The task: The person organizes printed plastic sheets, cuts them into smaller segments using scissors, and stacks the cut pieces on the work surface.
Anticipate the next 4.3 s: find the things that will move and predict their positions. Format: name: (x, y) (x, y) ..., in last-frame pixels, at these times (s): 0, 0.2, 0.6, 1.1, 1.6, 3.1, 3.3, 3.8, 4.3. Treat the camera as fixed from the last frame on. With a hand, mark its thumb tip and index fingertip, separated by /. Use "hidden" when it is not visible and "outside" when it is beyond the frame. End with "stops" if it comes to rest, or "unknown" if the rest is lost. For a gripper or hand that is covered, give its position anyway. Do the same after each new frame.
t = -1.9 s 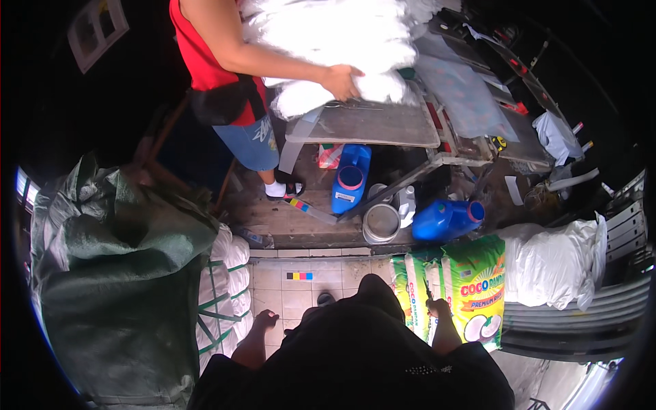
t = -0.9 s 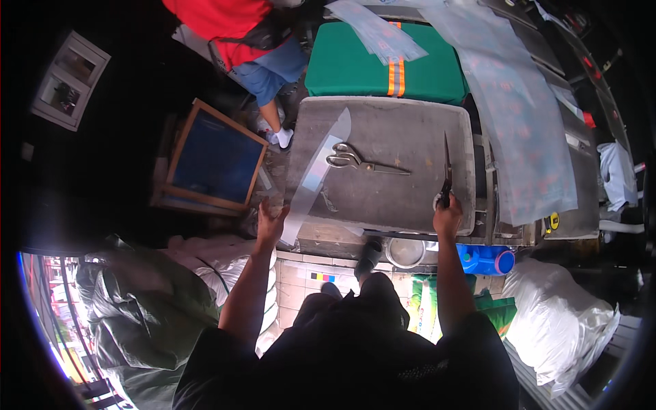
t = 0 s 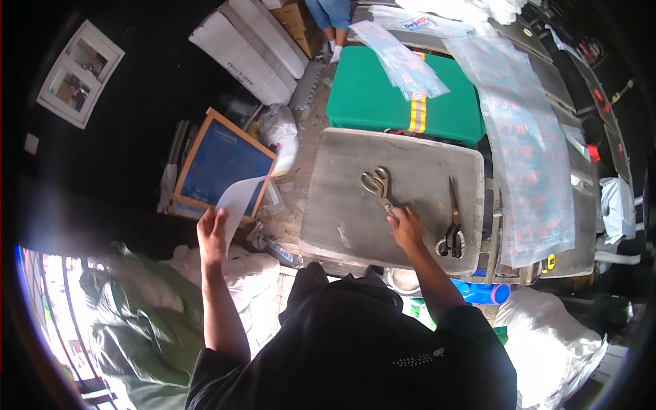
film offcut with color bar: (251, 184) (245, 193) (248, 246) (245, 204) hidden hidden hidden hidden hidden
stack of printed film strips: (400, 61) (400, 61) (400, 61) (400, 61) (400, 61) (392, 45) (395, 49) (386, 33) (385, 33)
left hand: (224, 209)/(227, 219) (232, 220)/(233, 220) (250, 226)/(245, 220) (244, 195)/(240, 194) (233, 190)/(232, 189) (348, 25)/(344, 38) (353, 31)/(361, 48) (372, 22)/(373, 22) (364, 15)/(368, 17)
right hand: (389, 217)/(395, 207) (392, 218)/(400, 210) (385, 221)/(397, 220) (412, 202)/(420, 201) (366, 63)/(365, 67) (381, 41)/(389, 47) (379, 42)/(387, 46) (384, 44)/(385, 43) (410, 71)/(416, 76)

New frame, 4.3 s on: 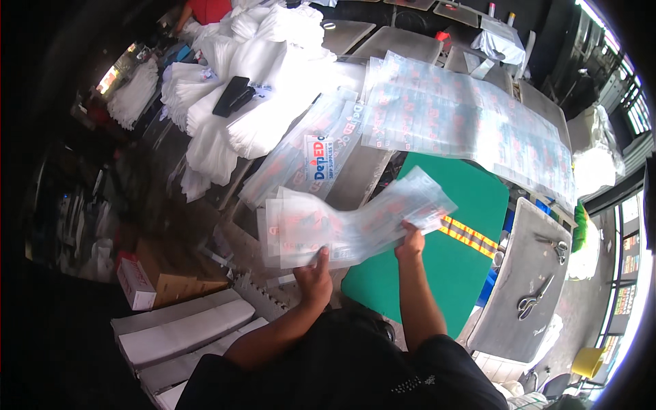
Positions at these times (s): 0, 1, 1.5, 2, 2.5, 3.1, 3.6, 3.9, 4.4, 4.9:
small DepED printed label: (321, 159) (321, 159) (307, 145) (350, 109) hidden hidden hidden hidden hidden hidden
left hand: (324, 249)/(319, 241) (282, 211)/(277, 199) (279, 223)/(284, 206) (266, 213)/(262, 193) (281, 202)/(282, 182) (311, 228)/(299, 201) (302, 223)/(291, 205) (304, 241)/(292, 220) (301, 225)/(287, 209) (301, 226)/(288, 210)
right hand: (405, 220)/(408, 214) (372, 190)/(380, 180) (320, 127)/(320, 126) (349, 117)/(365, 116) (340, 145)/(359, 134) (330, 190)/(344, 159) (329, 206)/(339, 181) (327, 232)/(334, 212) (332, 245)/(332, 224) (331, 224)/(328, 208)

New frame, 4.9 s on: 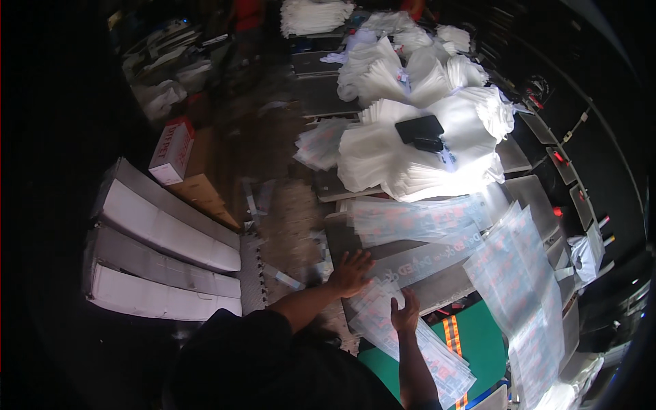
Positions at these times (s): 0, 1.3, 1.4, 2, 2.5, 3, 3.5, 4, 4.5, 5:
single printed film strip: (425, 260) (403, 240) (387, 244) (420, 235) (418, 222) hidden hidden hidden hidden hidden
left hand: (370, 279)/(372, 258) (358, 234)/(367, 230) (357, 228)/(367, 223) (356, 226)/(355, 228) (349, 224)/(343, 220) (272, 253)/(271, 246) (272, 263)/(277, 264) (262, 276)/(265, 275) (232, 260)/(230, 260) (216, 256)/(211, 259)
right hand: (393, 299)/(403, 288) (395, 258)/(369, 249) (421, 261)/(402, 236) (464, 238)/(473, 237) (440, 243)/(453, 247) (337, 310)/(336, 301) (296, 303)/(300, 298) (289, 300)/(297, 296) (287, 312)/(290, 309) (286, 308)/(282, 315)

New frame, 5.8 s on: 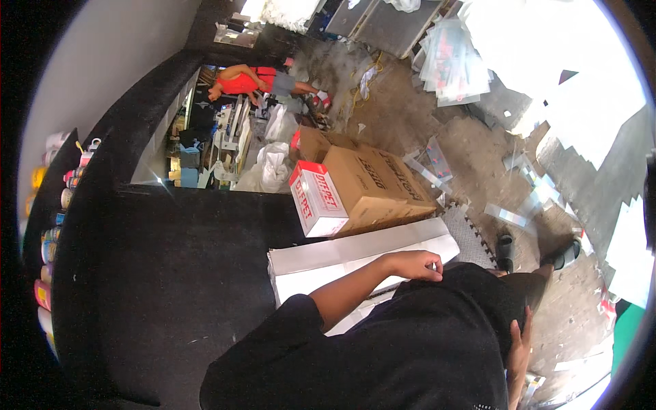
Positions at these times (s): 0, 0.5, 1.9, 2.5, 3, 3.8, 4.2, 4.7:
left hand: (439, 277)/(438, 272) (425, 272)/(424, 265) (410, 290)/(418, 286) (408, 281)/(415, 277) (413, 280)/(418, 282) (522, 332)/(525, 324) (561, 347)/(566, 343) (582, 354)/(585, 349)
right hand: (516, 320)/(527, 307) (510, 312)/(523, 298) (512, 307)/(525, 293) (513, 302)/(528, 287) (524, 279)/(523, 272) (532, 363)/(531, 359) (587, 325)/(587, 319) (603, 352)/(605, 342)

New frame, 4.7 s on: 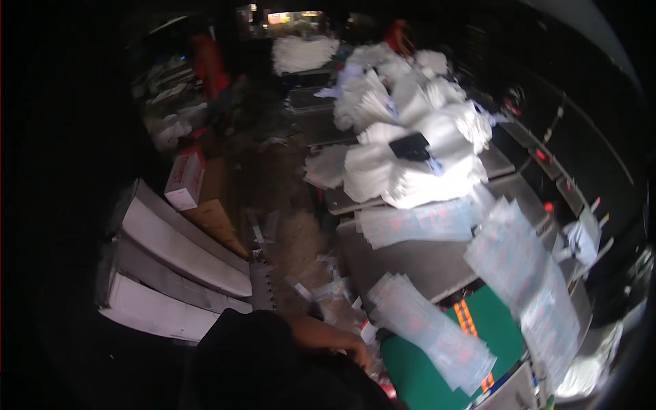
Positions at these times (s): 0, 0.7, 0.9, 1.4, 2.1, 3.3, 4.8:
stack of printed film strips: (432, 331) (432, 331) (430, 333) (427, 339) (413, 334) (417, 233) (412, 223)
left hand: (356, 375)/(358, 375) (387, 303)/(382, 300) (398, 300)/(397, 294) (427, 325)/(440, 308) (395, 315)/(411, 314) (383, 227)/(392, 210) (369, 262)/(374, 248)
right hand: (380, 380)/(381, 376) (405, 342)/(405, 342) (392, 337)/(386, 339) (397, 328)/(393, 331) (390, 337)/(386, 331) (438, 245)/(449, 247) (507, 364)/(502, 360)

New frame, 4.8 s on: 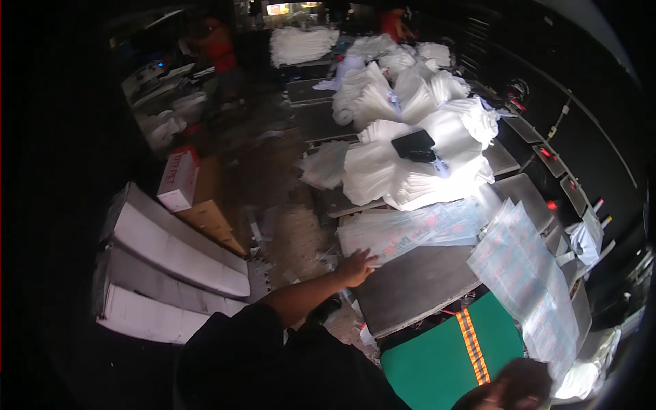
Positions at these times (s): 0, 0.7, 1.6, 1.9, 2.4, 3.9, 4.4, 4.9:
single printed film strip: hidden (413, 314) (291, 321) (268, 346) outside (438, 371) (445, 373) (455, 372)
left hand: (370, 270)/(375, 255) (361, 352)/(376, 338) (258, 326)/(262, 309) (259, 355)/(260, 348) outside (406, 338)/(408, 339) (434, 369)/(429, 370) (446, 371)/(441, 372)
right hand: (508, 400)/(503, 397) (417, 346)/(391, 332) (326, 324)/(319, 316) outside outside/(354, 391) outside outside outside

